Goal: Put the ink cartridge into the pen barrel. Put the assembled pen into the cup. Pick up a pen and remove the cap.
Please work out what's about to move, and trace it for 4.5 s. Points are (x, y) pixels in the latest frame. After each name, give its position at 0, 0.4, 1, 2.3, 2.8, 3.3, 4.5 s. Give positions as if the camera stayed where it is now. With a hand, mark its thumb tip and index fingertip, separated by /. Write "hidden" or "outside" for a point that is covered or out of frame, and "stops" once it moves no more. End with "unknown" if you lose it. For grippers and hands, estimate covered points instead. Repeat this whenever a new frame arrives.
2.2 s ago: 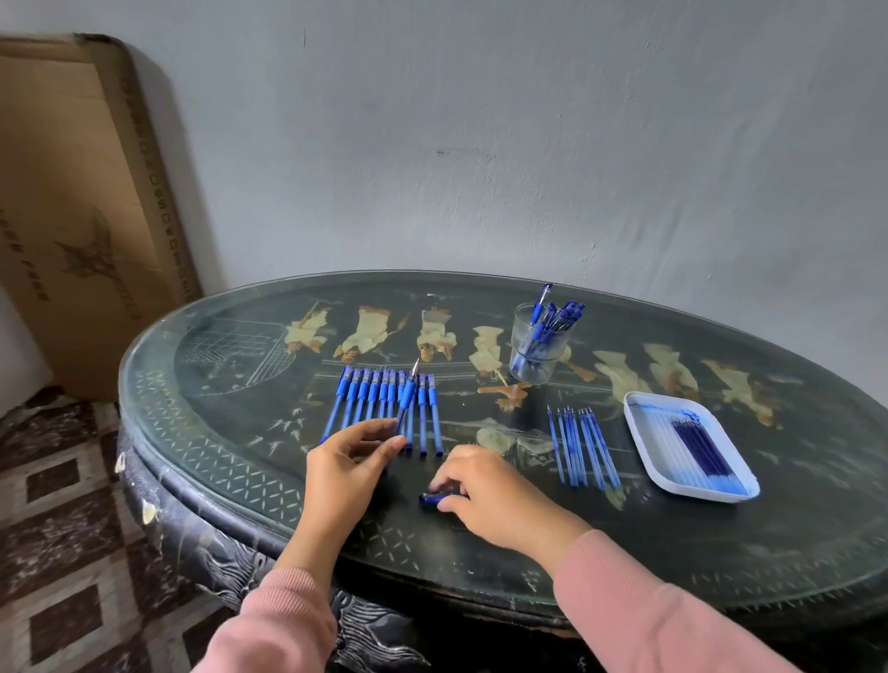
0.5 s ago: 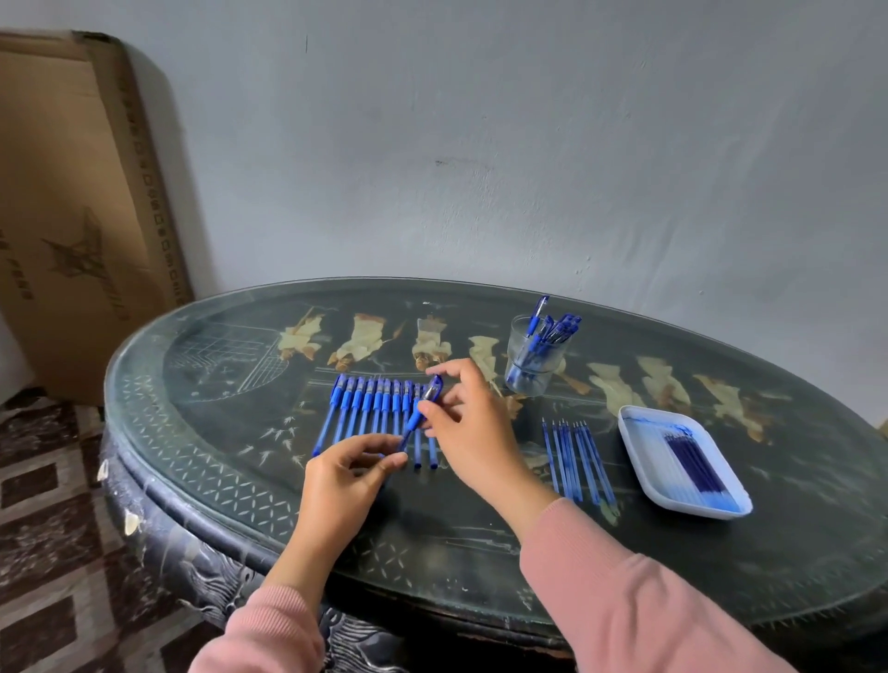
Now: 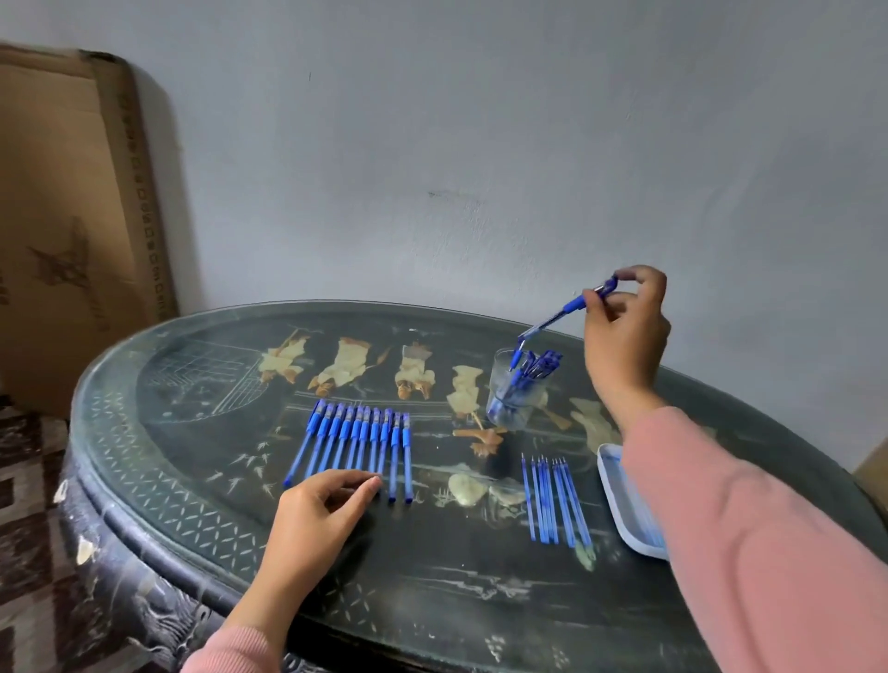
blue gel pen: (566, 309) (518, 379) hidden hidden hidden hidden hidden
clear pen cap with blue clip: (605, 289) (537, 355) hidden hidden hidden hidden hidden
blue gel pen: (407, 457) (407, 457) (407, 457) (469, 546) (470, 552) (491, 538) (490, 529)
clear pen cap with blue clip: (407, 420) (407, 420) (407, 420) (420, 533) (419, 543) (396, 525) (415, 538)
metal pen tip cone: hidden hidden hidden hidden hidden (446, 524) (454, 506)
left hand: (374, 489)/(378, 486) (371, 484)/(377, 482) (369, 484)/(372, 483) (419, 550)/(427, 536) (434, 551)/(436, 543) (397, 508)/(405, 534) (417, 520)/(400, 511)
right hand: (590, 298)/(613, 285) (539, 344)/(543, 354) (427, 443)/(426, 458) (465, 565)/(468, 545) (459, 557)/(456, 555) (482, 548)/(477, 541) (486, 542)/(488, 538)

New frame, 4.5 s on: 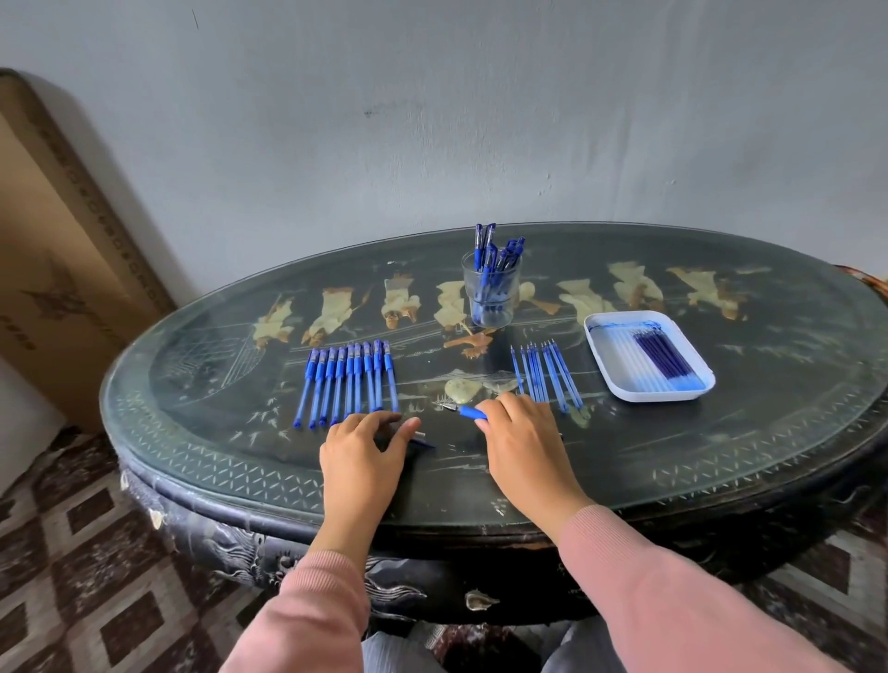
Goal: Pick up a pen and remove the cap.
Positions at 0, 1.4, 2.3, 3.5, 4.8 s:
blue gel pen: (486, 416) (473, 423) (471, 427) (473, 426) (482, 416)
metal pen tip cone: (447, 405) (431, 423) (427, 425) (400, 426) hidden
light blue empty ink cartridge: hidden hidden hidden (424, 426) (446, 401)
left hand: (413, 425)/(400, 422) (436, 436)/(429, 416) (434, 437)/(428, 420) (397, 419)/(401, 430) (382, 431)/(376, 409)
right hand: (483, 428)/(484, 424) (468, 431)/(462, 423) (473, 435)/(462, 418) (474, 436)/(463, 418) (479, 423)/(476, 405)

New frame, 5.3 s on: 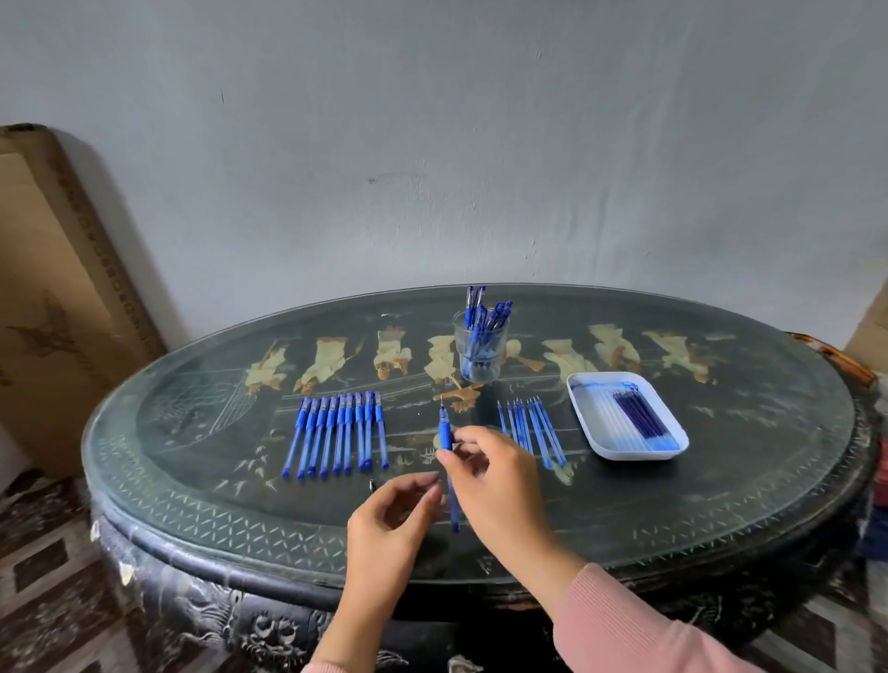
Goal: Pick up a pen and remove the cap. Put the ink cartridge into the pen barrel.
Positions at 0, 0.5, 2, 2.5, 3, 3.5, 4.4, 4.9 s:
blue gel pen: (450, 472) (440, 475) (311, 436) (318, 440) (324, 441) (325, 440) (353, 446) (354, 449)
light blue empty ink cartridge: (443, 409) (436, 414) (500, 431) (505, 435) (499, 429) stops
dark blue full ink cartridge: hidden hidden hidden hidden hidden (628, 405) (398, 354) (388, 355)
left hand: (438, 500)/(439, 486) (449, 511)/(443, 492) (323, 458)/(314, 449) (331, 462)/(320, 454) (336, 463)/(327, 454) (339, 464)/(330, 454) (349, 482)/(350, 464) (351, 483)/(352, 465)
right hand: (440, 456)/(445, 438) (431, 450)/(438, 437) (493, 415)/(505, 424) (498, 424)/(512, 426) (614, 399)/(608, 409) (644, 426)/(641, 428) (393, 365)/(391, 366) (382, 368)/(379, 365)

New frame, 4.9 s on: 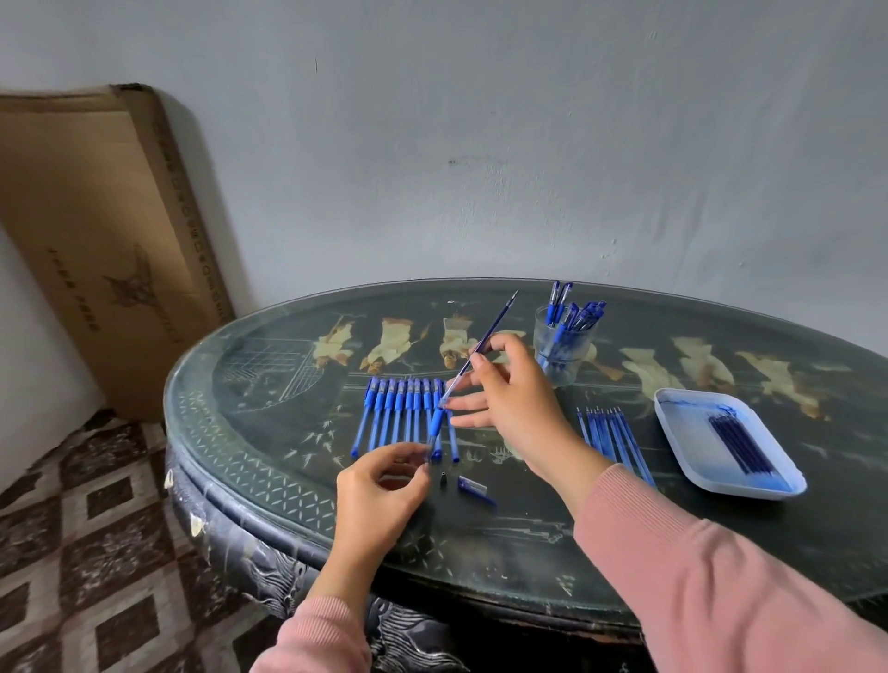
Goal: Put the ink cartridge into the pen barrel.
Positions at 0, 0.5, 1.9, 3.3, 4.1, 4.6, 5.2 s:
metal pen tip cone: (444, 480) (444, 480) (469, 399) (460, 398) stops
dark blue full ink cartridge: (481, 346) (441, 365) hidden hidden hidden hidden hidden
right hand: (474, 359)/(470, 355) (438, 394)/(439, 394) (477, 400)/(472, 398) (458, 407)/(453, 391) (459, 401)/(454, 389) (451, 401)/(463, 408) (455, 400)/(459, 410)

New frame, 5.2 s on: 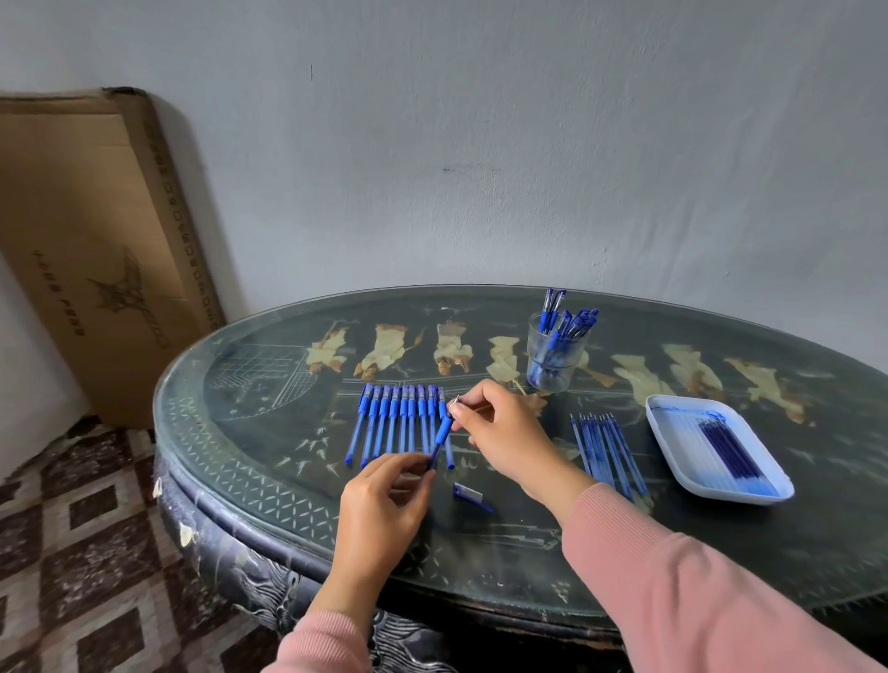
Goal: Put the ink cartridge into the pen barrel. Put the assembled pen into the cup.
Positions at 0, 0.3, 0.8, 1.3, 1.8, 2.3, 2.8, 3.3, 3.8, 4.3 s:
blue gel pen: (436, 448) (436, 444) (426, 436) (435, 441) (441, 443) (443, 440) (462, 429) (595, 270) (557, 340) hidden
clear pen cap with blue clip: (472, 497) (472, 497) (466, 489) (495, 399) (464, 387) (459, 401) (480, 394) (628, 244) (578, 310) hidden
metal pen tip cone: (454, 405) (454, 403) (434, 395) (447, 401) (456, 403) hidden hidden hidden hidden hidden
left hand: (432, 483)/(432, 464) (431, 482)/(430, 464) (428, 480)/(426, 459) (429, 483)/(431, 461) (433, 484)/(436, 461) (432, 482)/(432, 460) (442, 476)/(441, 467) (445, 488)/(442, 492) stops
right hand: (451, 406)/(455, 417) (451, 402)/(456, 412) (466, 487)/(458, 466) (496, 402)/(501, 388) (471, 384)/(475, 377) (457, 403)/(463, 399) (470, 410)/(480, 385) (623, 250)/(633, 242) (581, 310)/(577, 305) (556, 330)/(551, 322)

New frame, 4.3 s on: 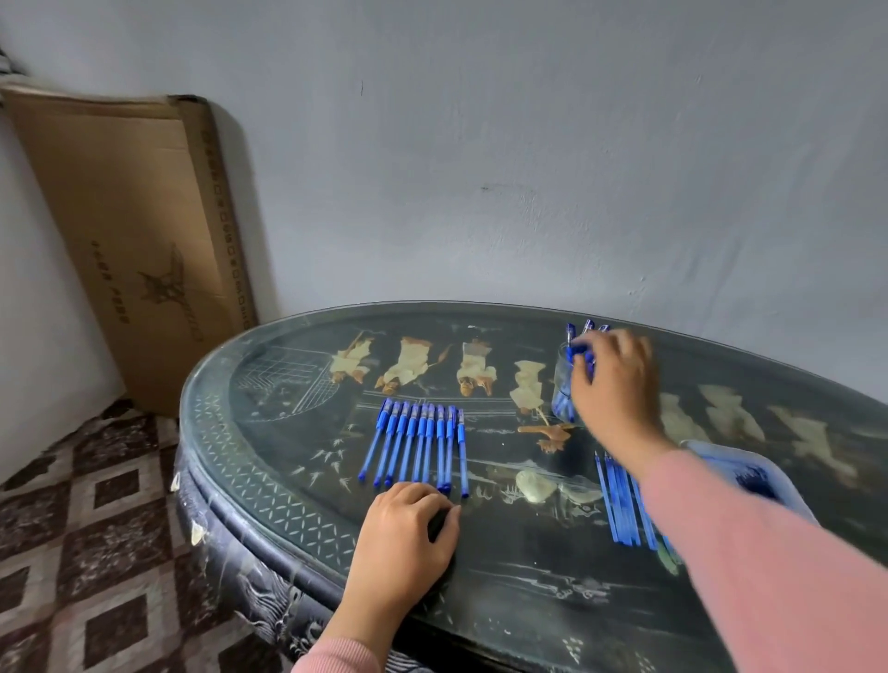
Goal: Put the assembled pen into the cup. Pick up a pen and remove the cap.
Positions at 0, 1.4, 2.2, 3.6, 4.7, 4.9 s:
blue gel pen: (462, 452) (568, 553) (577, 572) (608, 566) (592, 565) (590, 566)
clear pen cap with blue clip: (461, 415) (509, 525) (525, 556) hidden hidden hidden
left hand: (455, 517)/(451, 522) (507, 544)/(507, 511) (539, 575)/(537, 559) (539, 568)/(540, 534) (556, 557)/(539, 531) (546, 554)/(535, 546)
right hand: (587, 364)/(582, 355) (605, 589)/(600, 585) (561, 571)/(548, 564) (583, 565)/(566, 553) (570, 570)/(560, 554) (570, 569)/(560, 556)

